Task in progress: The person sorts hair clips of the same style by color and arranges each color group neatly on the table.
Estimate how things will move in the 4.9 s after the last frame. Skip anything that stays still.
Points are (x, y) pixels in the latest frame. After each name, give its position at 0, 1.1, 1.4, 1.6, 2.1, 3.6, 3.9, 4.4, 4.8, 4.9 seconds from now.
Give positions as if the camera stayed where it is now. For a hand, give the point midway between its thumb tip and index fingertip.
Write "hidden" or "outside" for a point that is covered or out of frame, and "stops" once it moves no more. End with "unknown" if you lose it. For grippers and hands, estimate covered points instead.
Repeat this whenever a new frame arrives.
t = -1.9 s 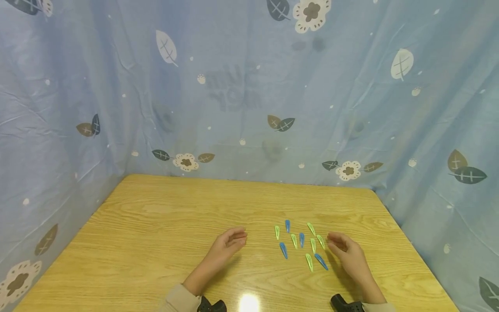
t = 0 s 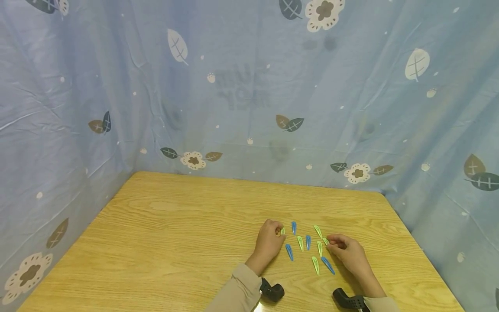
green snap hair clip: (283, 231) (282, 230) (282, 230) (282, 229) (279, 223) hidden hidden (243, 211) stops
left hand: (286, 234) (283, 232) (283, 231) (283, 230) (280, 223) (245, 211) stops

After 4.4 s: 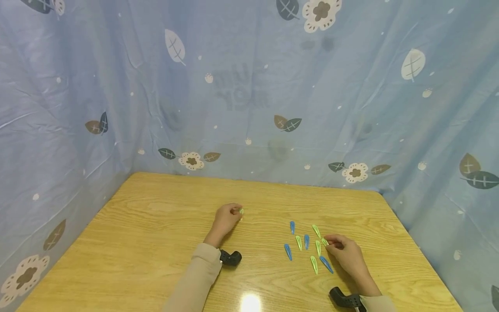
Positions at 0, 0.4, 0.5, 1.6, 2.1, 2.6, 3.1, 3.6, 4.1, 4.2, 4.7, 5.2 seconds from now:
green snap hair clip: (325, 242) (325, 243) (325, 244) (295, 226) (267, 219) (250, 215) stops
right hand: (329, 244) (329, 246) (329, 246) (297, 225) (269, 218) (253, 214) (250, 213) (249, 214) (248, 214) (248, 214) (255, 215) (283, 211)

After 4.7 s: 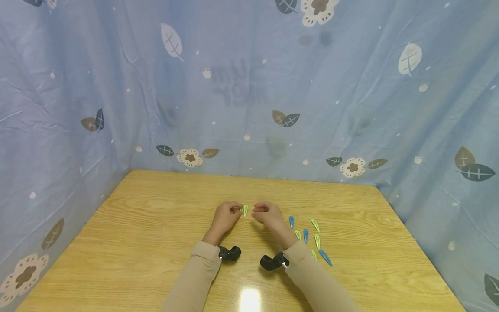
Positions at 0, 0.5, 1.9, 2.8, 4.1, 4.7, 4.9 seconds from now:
green snap hair clip: (315, 224) (315, 224) (315, 224) (315, 223) (307, 219) (282, 217) (275, 216)
right hand: (254, 211) (282, 207) (320, 222) (319, 224) (309, 218) (285, 216) (277, 215)

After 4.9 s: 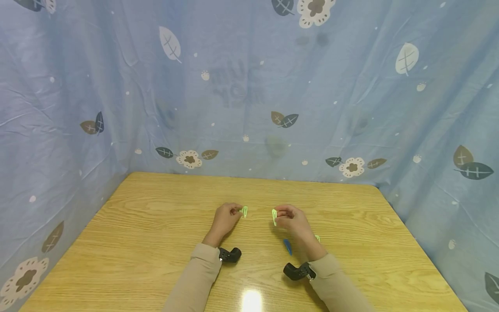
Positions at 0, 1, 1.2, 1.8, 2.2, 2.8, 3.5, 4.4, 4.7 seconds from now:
green snap hair clip: (274, 217) (252, 211) stops
right hand: (276, 216) (253, 211) (252, 210) (252, 210) (252, 211) (252, 210) (256, 212) (288, 222) (305, 224)

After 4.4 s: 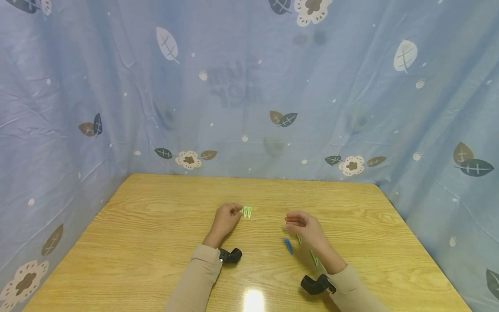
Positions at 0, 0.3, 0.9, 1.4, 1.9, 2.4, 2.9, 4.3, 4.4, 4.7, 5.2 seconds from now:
green snap hair clip: (318, 241) (318, 241) (318, 241) (318, 241) (317, 236) (318, 235) (318, 233) (289, 223) (284, 220) (270, 216) (257, 212)
right hand: (288, 221) (306, 223) (321, 230) (320, 235) (320, 238) (320, 236) (321, 232) (292, 221) (286, 219) (273, 215) (259, 211)

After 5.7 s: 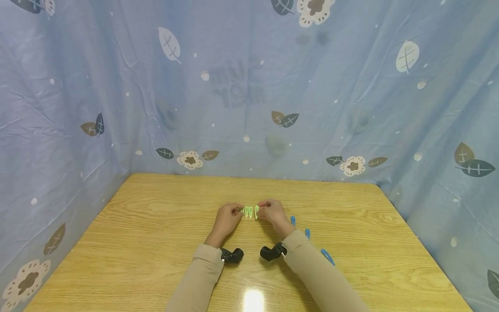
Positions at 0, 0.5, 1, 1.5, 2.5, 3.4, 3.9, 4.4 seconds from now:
right hand: (258, 210) (257, 211) (258, 212) (259, 212) (283, 214) (314, 243) (320, 252) (319, 256)

